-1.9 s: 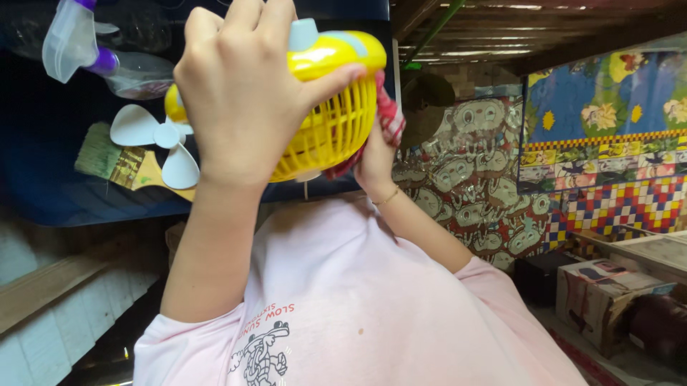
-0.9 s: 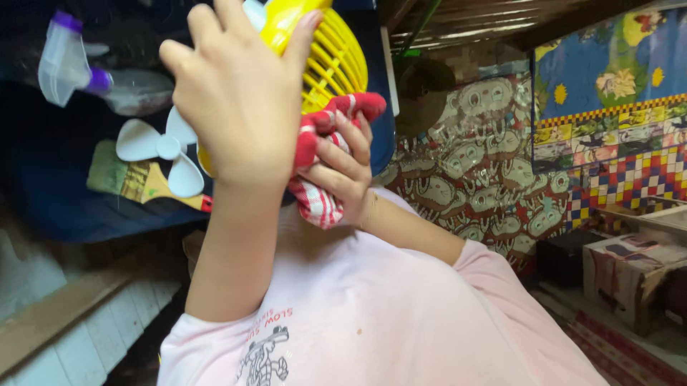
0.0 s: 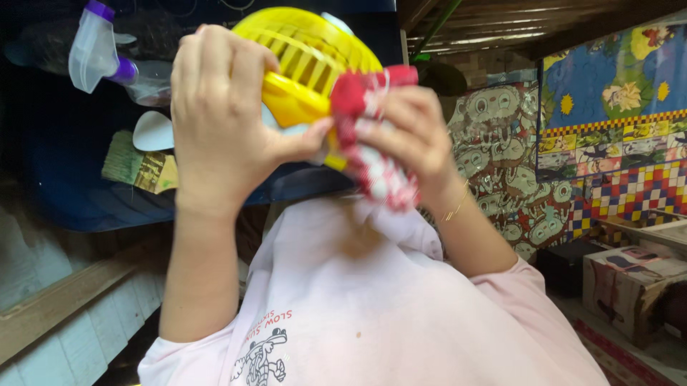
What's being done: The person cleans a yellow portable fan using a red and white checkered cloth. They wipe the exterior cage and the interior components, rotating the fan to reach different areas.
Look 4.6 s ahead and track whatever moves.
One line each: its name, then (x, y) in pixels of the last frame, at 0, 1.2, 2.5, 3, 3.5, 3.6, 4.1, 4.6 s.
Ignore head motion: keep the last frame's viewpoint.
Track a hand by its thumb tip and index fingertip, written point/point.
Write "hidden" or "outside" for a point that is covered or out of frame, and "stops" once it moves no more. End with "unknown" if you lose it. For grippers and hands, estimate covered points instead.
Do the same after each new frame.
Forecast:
yellow portable fan: (301, 80) (305, 68) (303, 86) (316, 69) (319, 82) (325, 73) (305, 108) (311, 143)
red and white checkered cloth: (370, 134) (330, 180) (280, 188) (327, 141) (320, 160) (332, 139) (383, 111) (334, 143)
left hand: (332, 122)/(262, 68) (329, 123)/(287, 58) (227, 120)/(283, 98) (331, 135)/(281, 97) (319, 143)/(254, 89) (321, 148)/(271, 74) (256, 138)/(219, 84) (259, 181)/(239, 153)
right hand: (350, 150)/(357, 123) (329, 175)/(318, 156) (273, 190)/(257, 190) (303, 149)/(315, 117) (320, 155)/(306, 142) (337, 135)/(330, 110) (390, 124)/(399, 96) (350, 165)/(336, 124)

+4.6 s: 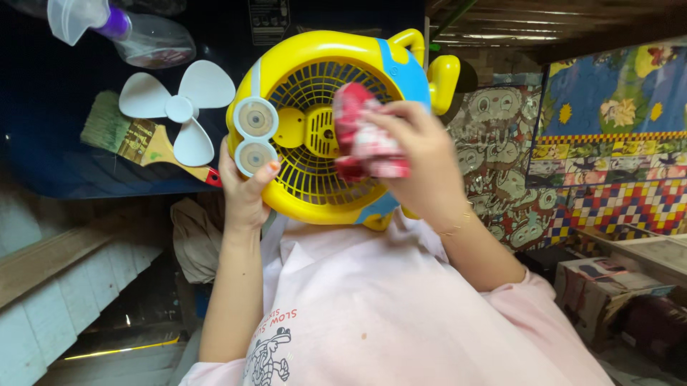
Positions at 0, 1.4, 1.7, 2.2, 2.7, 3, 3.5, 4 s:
yellow portable fan: (333, 129) (337, 134) (336, 133) (342, 136) (351, 127) (359, 130) stops
red and white checkered cloth: (365, 134) (339, 142) (311, 194) (333, 110) (320, 119) (354, 106) (341, 111) (323, 132)
left hand: (273, 164)/(252, 130) (281, 169)/(255, 127) (283, 170)/(258, 129) (293, 171)/(263, 123) (310, 173)/(278, 129) (313, 173)/(283, 128) (315, 175)/(284, 131) (320, 181)/(285, 132)
right hand: (378, 160)/(372, 115) (290, 166)/(284, 146) (306, 180)/(312, 175) (330, 107)/(318, 106) (307, 127)/(302, 112) (363, 92)/(360, 79) (337, 113)/(333, 106) (319, 156)/(309, 147)

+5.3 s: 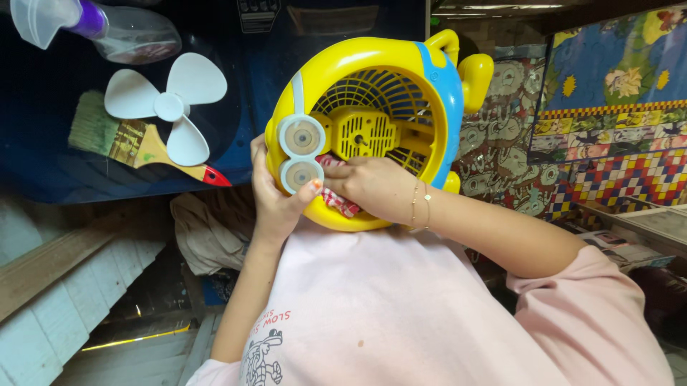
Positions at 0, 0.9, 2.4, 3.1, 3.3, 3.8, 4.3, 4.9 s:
yellow portable fan: (365, 133) (359, 124) (355, 139) (357, 135) (351, 132) (344, 132) (342, 134) (347, 130)
red and white checkered cloth: (335, 191) (396, 133) (401, 146) (365, 201) (332, 193) (313, 190) (346, 189) (318, 113)
left hand: (316, 183)/(284, 132) (313, 179)/(279, 126) (320, 189)/(278, 139) (318, 185)/(274, 132) (308, 181)/(268, 123) (290, 187)/(253, 128) (282, 183)/(256, 129) (281, 170)/(262, 119)
right hand: (351, 195)/(331, 185) (400, 130)/(391, 114) (391, 172)/(403, 163) (364, 210)/(358, 201) (343, 199)/(306, 183) (330, 201)/(298, 185) (374, 190)/(372, 189) (331, 138)/(314, 102)

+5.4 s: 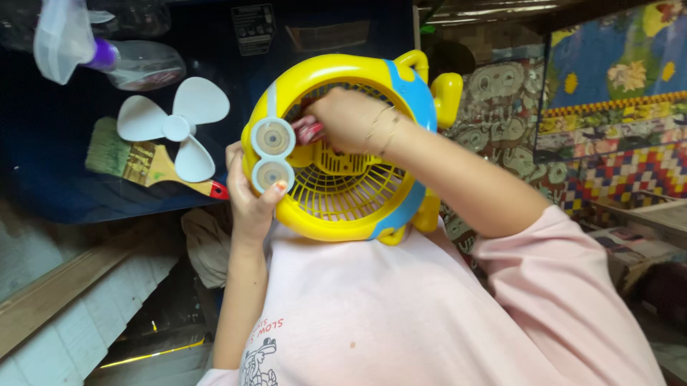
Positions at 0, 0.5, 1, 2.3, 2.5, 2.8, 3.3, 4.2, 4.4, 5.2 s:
yellow portable fan: (341, 146) (341, 149) (341, 142) (341, 106) (335, 99) (346, 106) (341, 108) (355, 103) stops
red and white checkered cloth: (308, 129) (303, 153) (318, 127) (371, 135) (415, 129) (360, 182) (343, 193) (317, 209) (364, 171) (399, 142)
left hand: (283, 184)/(267, 141) (284, 179)/(269, 140) (280, 176)/(264, 133) (323, 168)/(284, 118) (324, 176)/(296, 116) (333, 191)/(327, 129) (338, 199)/(342, 125) (341, 195)/(345, 120) (340, 194)/(330, 131) (343, 190)/(340, 124)
right hand: (333, 143)/(317, 128) (314, 179)/(319, 178) (314, 187)/(311, 182) (362, 155)/(354, 125) (409, 143)/(415, 110) (347, 172)/(346, 156) (314, 184)/(308, 144) (320, 212)/(305, 193) (339, 185)/(329, 158) (348, 172)/(346, 157)

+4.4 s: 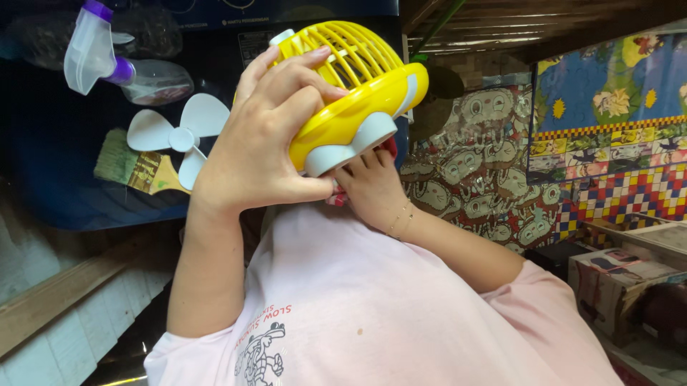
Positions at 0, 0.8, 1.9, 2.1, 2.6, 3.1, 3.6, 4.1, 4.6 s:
yellow portable fan: (343, 94) (346, 93) (352, 87) (352, 87) (346, 88) (341, 89) (332, 78) (327, 88) (321, 84)
red and white checkered cloth: (360, 172) (392, 146) (365, 155) (435, 95) (347, 94) (413, 59) (386, 80) (335, 210) (320, 186)
left hand: (332, 178)/(322, 118) (334, 174)/(332, 113) (336, 168)/(333, 96) (337, 164)/(331, 99) (342, 183)/(331, 80) (337, 165)/(328, 98) (342, 150)/(313, 100) (301, 135)/(297, 114) (268, 191)/(301, 98)
right hand: (336, 185)/(326, 158) (345, 174)/(343, 160) (351, 181)/(343, 160) (400, 126)/(404, 111) (337, 169)/(335, 145) (399, 94)/(408, 62) (366, 102)/(377, 74) (335, 221)/(329, 192) (327, 187)/(316, 186)

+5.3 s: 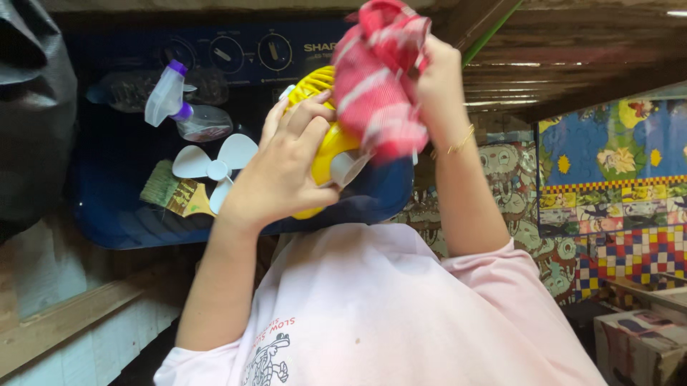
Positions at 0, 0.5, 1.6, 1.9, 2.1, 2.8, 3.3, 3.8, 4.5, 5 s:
yellow portable fan: (327, 129) (323, 129) (298, 118) (306, 145) (321, 132) (312, 150) (260, 137) (252, 137) (265, 133) (321, 127)
red and white checkered cloth: (380, 80) (519, 65) (335, 158) (379, 87) (297, 215) (366, 89) (350, 111) (340, 151) (352, 160) (349, 213)
left hand: (338, 192)/(335, 119) (258, 149)/(279, 99) (260, 159)/(282, 139) (260, 155)/(288, 128) (262, 153)/(293, 127) (255, 144)/(285, 124) (173, 131)/(217, 124) (169, 122)/(217, 110) (181, 124)/(224, 118) (265, 123)/(299, 107)
right hand: (395, 66)/(392, 44) (547, 69)/(527, 32) (357, 184)/(366, 162) (372, 108)/(374, 102) (332, 224)/(320, 238) (357, 111)/(364, 94) (333, 126)/(341, 108) (326, 168)/(325, 144) (335, 176)/(334, 163) (372, 176)/(322, 186)

